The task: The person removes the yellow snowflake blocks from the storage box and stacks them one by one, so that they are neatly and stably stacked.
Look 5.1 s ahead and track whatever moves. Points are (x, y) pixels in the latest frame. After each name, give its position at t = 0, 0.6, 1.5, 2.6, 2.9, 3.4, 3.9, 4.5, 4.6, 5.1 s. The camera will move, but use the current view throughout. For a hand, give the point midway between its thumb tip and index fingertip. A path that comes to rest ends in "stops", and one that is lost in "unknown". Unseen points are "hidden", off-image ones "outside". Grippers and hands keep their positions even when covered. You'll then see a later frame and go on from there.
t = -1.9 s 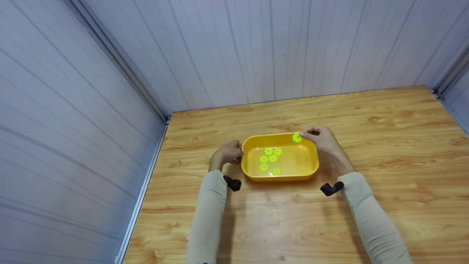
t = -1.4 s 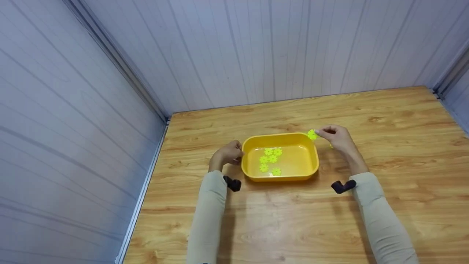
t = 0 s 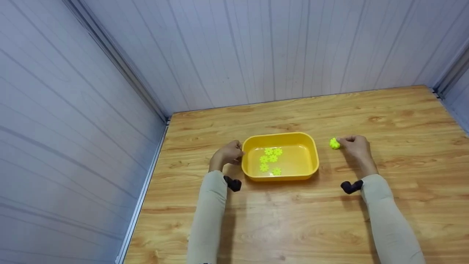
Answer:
right hand: (337, 138) (337, 140) (338, 141) (321, 127) (311, 128) (296, 136) (283, 151) (276, 165) (275, 167) (274, 169)

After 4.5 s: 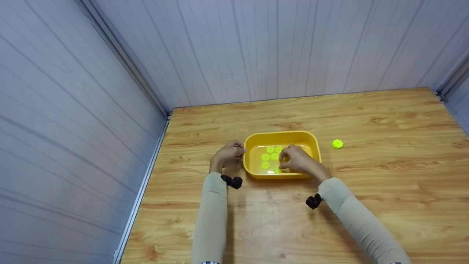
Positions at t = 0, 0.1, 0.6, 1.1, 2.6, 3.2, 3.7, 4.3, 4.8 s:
yellow snowflake block: (278, 170) (278, 170) (277, 170) (278, 169) (307, 134) (326, 136) (335, 136) (338, 141) (338, 141)
right hand: (277, 163) (277, 165) (276, 168) (277, 164) (309, 131) (329, 133) (337, 133) (342, 137) (341, 139)

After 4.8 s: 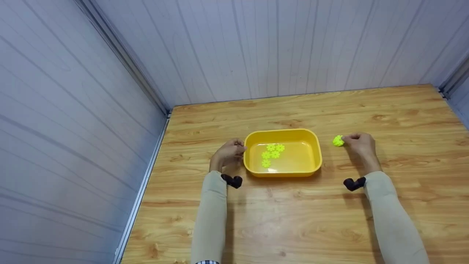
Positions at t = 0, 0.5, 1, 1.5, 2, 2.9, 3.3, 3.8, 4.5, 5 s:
right hand: (342, 136) (341, 138) (341, 136) (333, 128) (314, 126) (284, 138) (279, 142) (277, 147) (282, 151) (282, 147)

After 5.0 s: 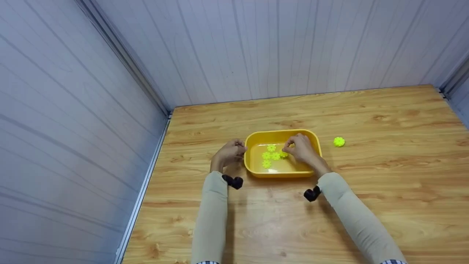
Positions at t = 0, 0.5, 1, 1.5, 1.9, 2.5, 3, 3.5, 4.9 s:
yellow snowflake block: (284, 154) (282, 148) (287, 139) (299, 133) (310, 131) (326, 133) (338, 137) stops
right hand: (282, 148) (282, 142) (288, 135) (302, 129) (312, 127) (329, 129) (341, 133) stops

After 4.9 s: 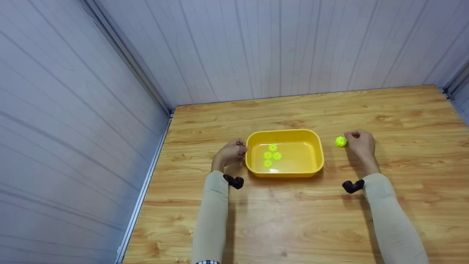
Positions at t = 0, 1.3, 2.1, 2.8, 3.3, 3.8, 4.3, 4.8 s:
right hand: (345, 132) (303, 129) (281, 141) (277, 152) (276, 154) (277, 155) (276, 153) (279, 147)

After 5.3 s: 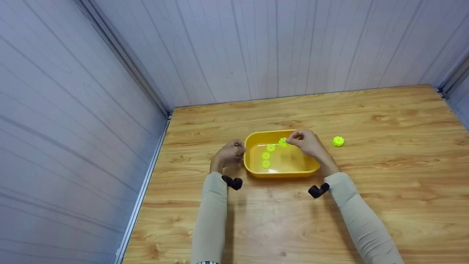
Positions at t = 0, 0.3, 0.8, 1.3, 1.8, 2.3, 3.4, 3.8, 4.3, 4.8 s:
yellow snowflake block: (284, 142) (292, 137) (308, 133) (324, 134) (335, 136) (339, 138) (337, 140) (337, 141) (337, 141) hidden
right hand: (286, 139) (294, 135) (311, 129) (327, 131) (339, 133) (344, 136) (342, 137) (344, 135) (338, 131) (322, 129)

